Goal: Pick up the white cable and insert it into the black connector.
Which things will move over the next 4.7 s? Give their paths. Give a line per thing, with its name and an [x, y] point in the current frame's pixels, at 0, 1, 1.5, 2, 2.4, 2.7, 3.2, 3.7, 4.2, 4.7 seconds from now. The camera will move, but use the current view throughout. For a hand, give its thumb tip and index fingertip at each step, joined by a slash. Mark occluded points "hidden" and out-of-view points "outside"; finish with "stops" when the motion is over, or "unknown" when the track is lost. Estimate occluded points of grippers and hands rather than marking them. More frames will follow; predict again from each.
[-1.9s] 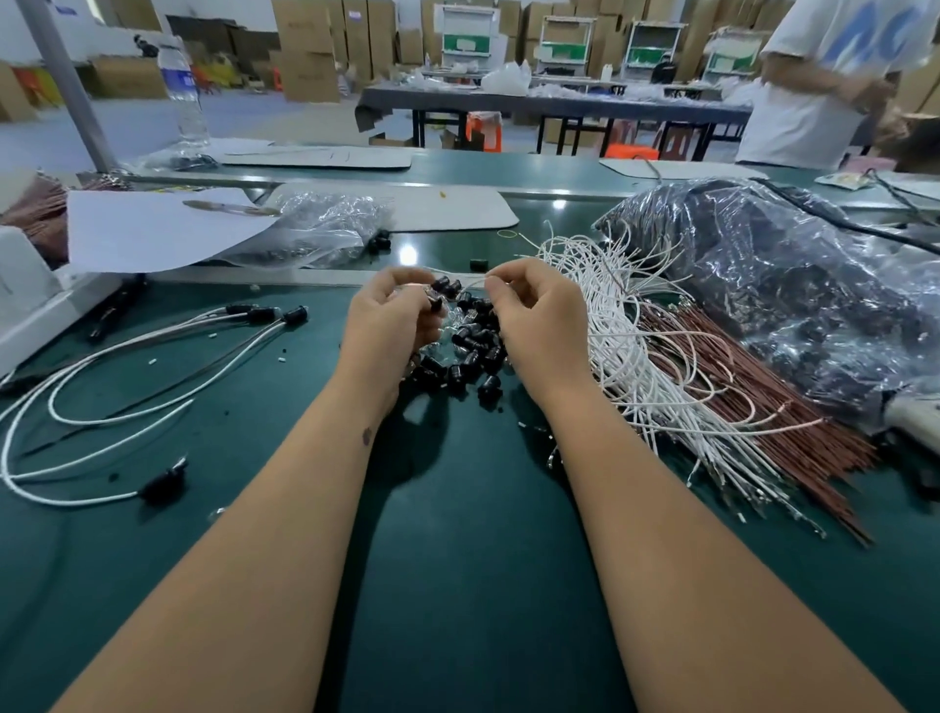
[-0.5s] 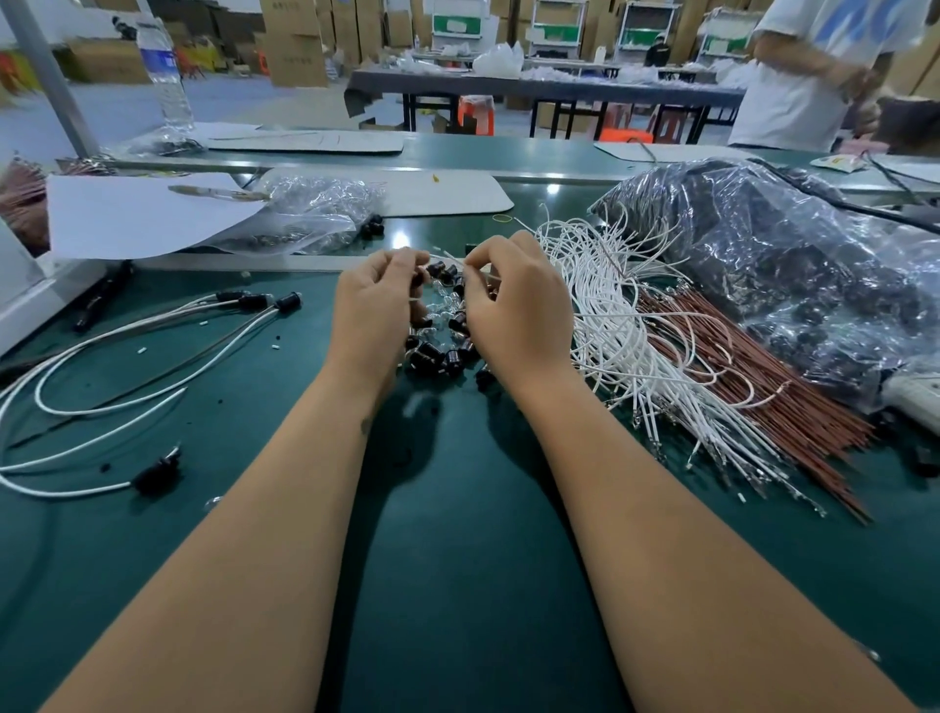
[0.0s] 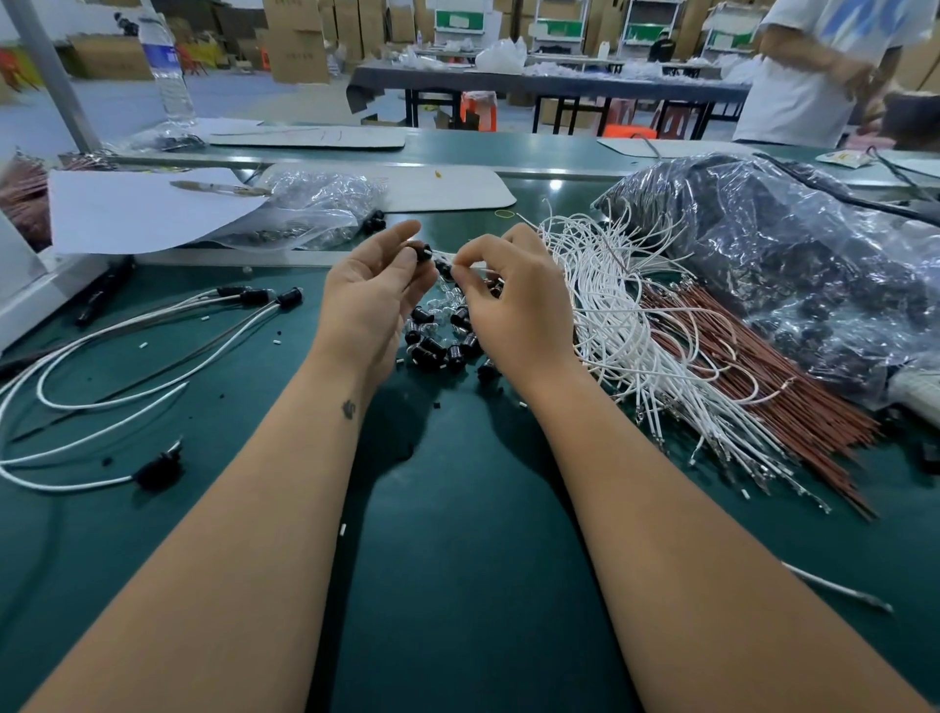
black connector: [419, 251] [460, 259] [461, 260] [506, 250] [473, 264] [449, 285] [489, 278] [452, 291] [451, 289] [438, 276]
white cable: [808, 576] [833, 596] [782, 537] [423, 238] [444, 255] [323, 315] [410, 268] [295, 347] [291, 353] [287, 354]
left hand: [411, 256]/[419, 231] [447, 262]/[458, 237] [445, 266]/[435, 228] [334, 235]/[331, 224] [417, 277]/[434, 235] [429, 295]/[448, 272] [368, 292]/[394, 261] [424, 288]/[444, 277] [431, 288]/[442, 282] [419, 273]/[427, 276]
right hand: [458, 265]/[455, 267] [482, 262]/[471, 259] [482, 267]/[459, 244] [517, 253]/[514, 246] [486, 270]/[478, 264] [472, 288]/[458, 279] [511, 282]/[500, 277] [469, 287]/[457, 280] [461, 288]/[453, 273] [494, 275]/[487, 265]

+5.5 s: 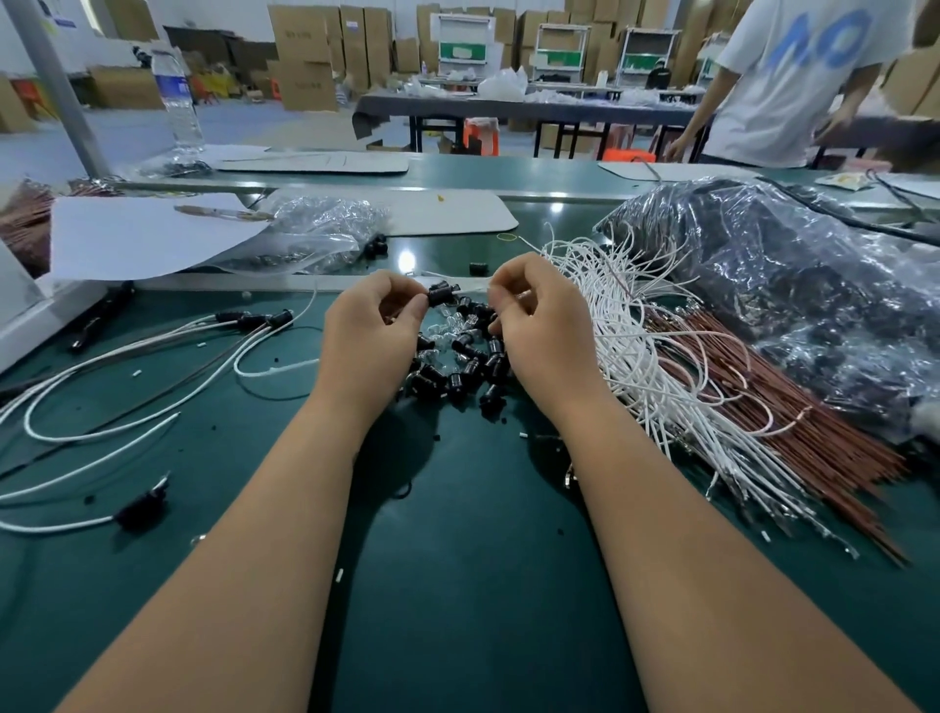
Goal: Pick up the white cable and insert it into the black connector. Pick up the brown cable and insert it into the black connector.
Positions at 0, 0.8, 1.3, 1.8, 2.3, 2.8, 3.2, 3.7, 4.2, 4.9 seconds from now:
black connector: [439, 295] [462, 302] [466, 306] [466, 306] [468, 307] [460, 301] [455, 300] [479, 314] [497, 333] [480, 331]
white cable: [282, 369] [286, 363] [280, 374] [285, 358] [282, 384] [278, 388] [270, 382] [281, 377] [301, 373] [284, 380]
left hand: [422, 296]/[427, 296] [439, 301]/[443, 298] [447, 307]/[450, 310] [446, 306]/[453, 302] [450, 313]/[453, 316] [455, 304]/[457, 308] [448, 302]/[462, 293] [456, 313]/[464, 316] [479, 329]/[480, 336] [461, 325]/[465, 332]
right hand: [494, 285]/[489, 291] [489, 292]/[482, 292] [486, 295]/[478, 300] [485, 298]/[478, 301] [488, 293]/[480, 296] [466, 287]/[457, 290] [463, 289]/[454, 292] [592, 243]/[582, 249] [763, 366]/[759, 366] [783, 332]/[774, 322]

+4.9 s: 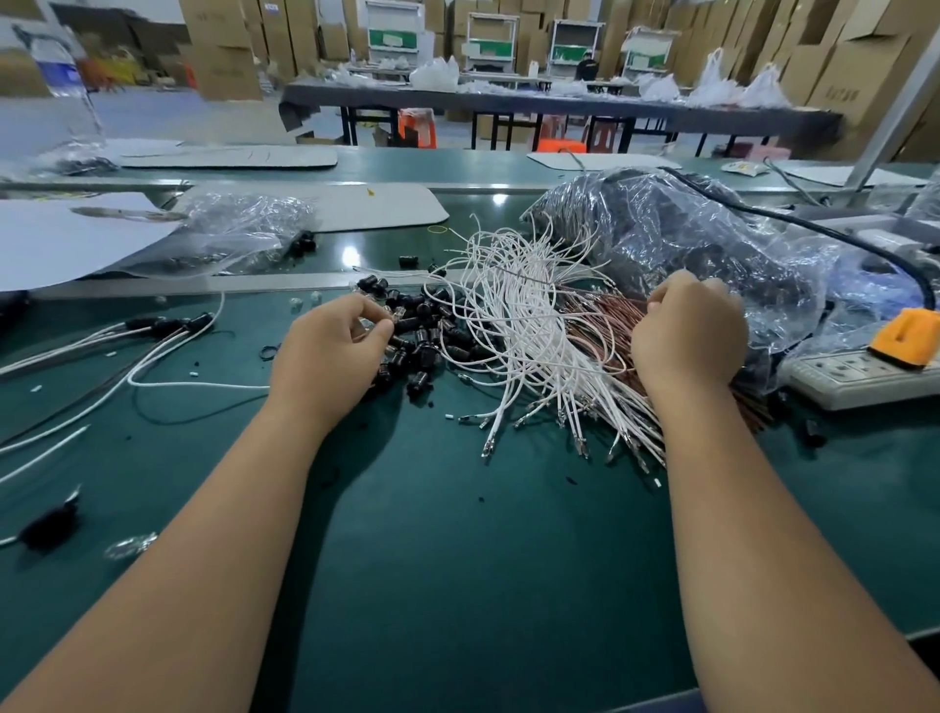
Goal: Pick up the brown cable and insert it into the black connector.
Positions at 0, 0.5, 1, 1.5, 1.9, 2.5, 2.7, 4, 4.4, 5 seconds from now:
black connector: [405, 323] [398, 315] [391, 296] [380, 300] [385, 302] [387, 302] [391, 299] [386, 287] [372, 299] [367, 298]
white cable: [206, 385] [206, 390] [199, 387] [195, 392] [197, 387] [195, 389] [198, 388] [184, 369] [169, 391] [170, 398]
brown cable: hidden [601, 299] [500, 277] [487, 276] [484, 271] [493, 277] [498, 272] [437, 272] [344, 313] [341, 314]
left hand: [387, 319]/[391, 326] [377, 312]/[381, 320] [376, 301]/[380, 307] [358, 295]/[372, 307] [364, 296]/[376, 306] [367, 296]/[376, 315] [371, 295]/[378, 313] [360, 313]/[367, 275] [342, 317]/[356, 312] [366, 307]/[370, 299]
right hand: [675, 307]/[669, 299] [625, 321]/[606, 321] [408, 281]/[407, 270] [416, 290]/[418, 277] [411, 297]/[411, 284] [416, 280]/[400, 293] [444, 262]/[408, 289] [389, 272]/[377, 282] [372, 289]/[372, 294] [369, 287]/[369, 291]

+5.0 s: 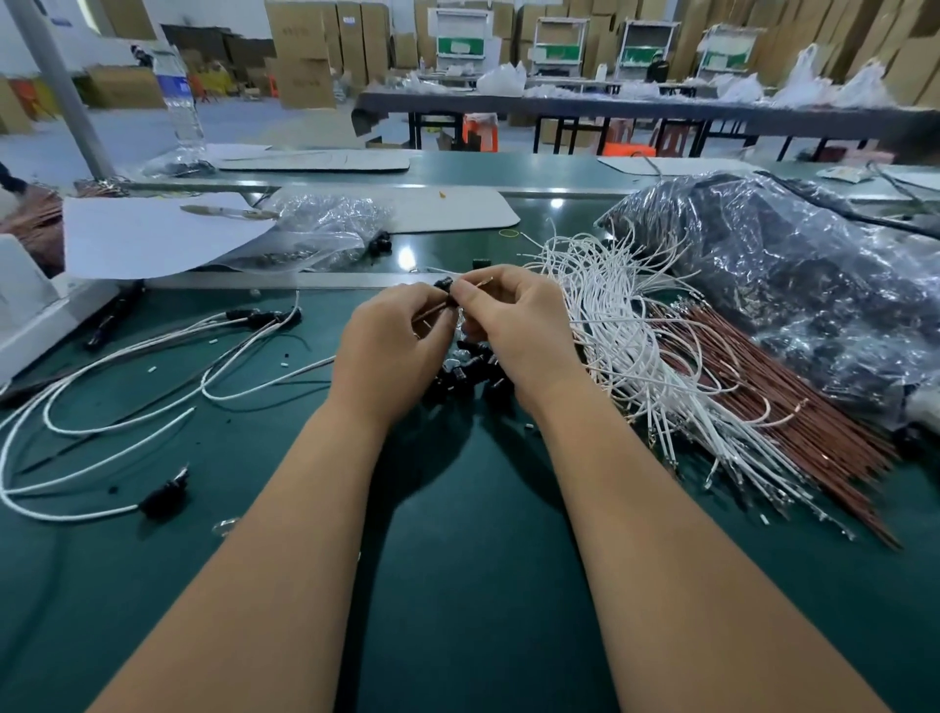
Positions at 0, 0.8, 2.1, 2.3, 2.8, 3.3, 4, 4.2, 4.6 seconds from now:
black connector: [452, 298] [458, 295] [464, 295] [464, 295] [459, 295] [469, 305] [397, 257] [416, 277] [423, 290]
white cable: [267, 385] [266, 385] [272, 384] [270, 383] [266, 383] [271, 374] [234, 386] [239, 394] [243, 395]
brown cable: [426, 313] [301, 391] [301, 396] [298, 397] [284, 404] [272, 411] [277, 363] [286, 387] [294, 387]
left hand: [451, 307]/[454, 299] [445, 307]/[446, 307] [451, 312]/[450, 330] [452, 309]/[451, 326] [451, 307]/[446, 325] [441, 321]/[472, 319] [374, 288]/[389, 276] [398, 296]/[404, 288] [412, 302]/[420, 317]
right hand: [456, 287]/[456, 291] [480, 285]/[481, 268] [484, 281]/[477, 281] [481, 285]/[476, 289] [463, 295]/[459, 305] [469, 288]/[470, 292] [482, 331]/[445, 307] [468, 338]/[439, 329] [461, 324]/[453, 323]

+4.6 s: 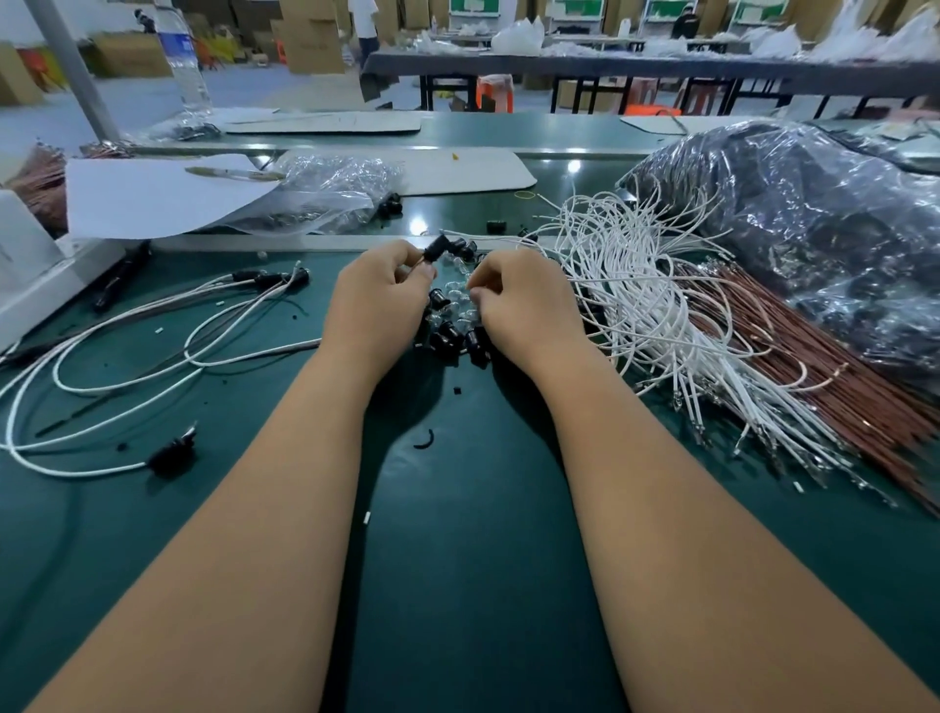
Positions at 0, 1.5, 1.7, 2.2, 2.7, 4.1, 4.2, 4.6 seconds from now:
black connector: [435, 248] [421, 204] [430, 201] [469, 251] stops
white cable: [250, 357] [255, 356] [257, 355] [269, 353] [273, 353] stops
brown cable: [301, 350] [291, 292] [295, 298] [307, 330] [302, 345] [302, 353] [302, 352] [304, 373]
left hand: [423, 262]/[431, 278] [431, 206]/[443, 201] [429, 215]/[441, 202] [462, 259]/[467, 276] [458, 267]/[461, 281] [465, 266]/[471, 277] [457, 272]/[462, 283] [466, 261]/[470, 272]
right hand: [475, 285]/[466, 285] [503, 219]/[499, 236] [501, 213]/[497, 217] [476, 234]/[483, 246] [468, 247]/[476, 254] stops

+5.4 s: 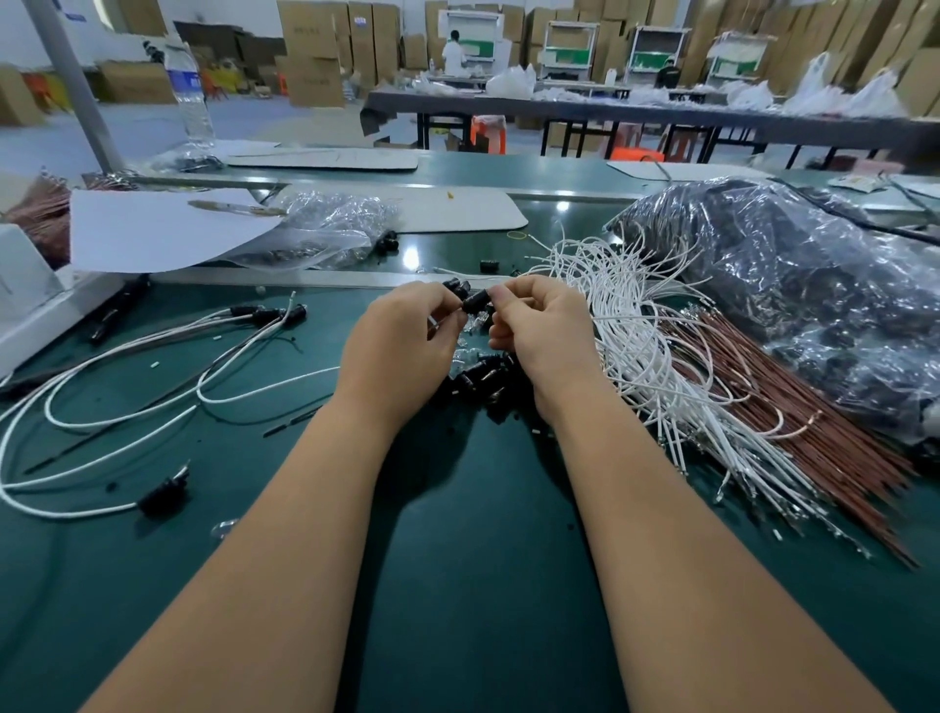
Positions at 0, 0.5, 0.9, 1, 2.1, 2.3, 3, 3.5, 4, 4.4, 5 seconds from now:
black connector: [476, 301] [476, 301] [476, 299] [475, 296] [461, 298] [459, 289] [470, 304] [465, 302] [467, 319] stops
brown cable: [297, 420] [288, 436] [290, 434] [289, 433] [426, 314] [427, 306] [260, 458] [253, 468] [243, 479] [237, 482] [239, 465]
left hand: [458, 309]/[460, 314] [458, 307]/[461, 317] [460, 305]/[460, 313] [460, 303]/[460, 311] [439, 312]/[459, 302] [437, 305]/[450, 307] [448, 307]/[455, 321] [442, 306]/[447, 322] [453, 321]/[455, 328] stops
right hand: [492, 288]/[486, 299] [489, 288]/[487, 294] [491, 287]/[491, 291] [492, 288]/[487, 289] [468, 287]/[464, 290] [493, 278]/[487, 284] [496, 283]/[483, 283] [483, 293]/[480, 290] [479, 305]/[480, 309] [477, 305]/[481, 313] [481, 303]/[485, 317]

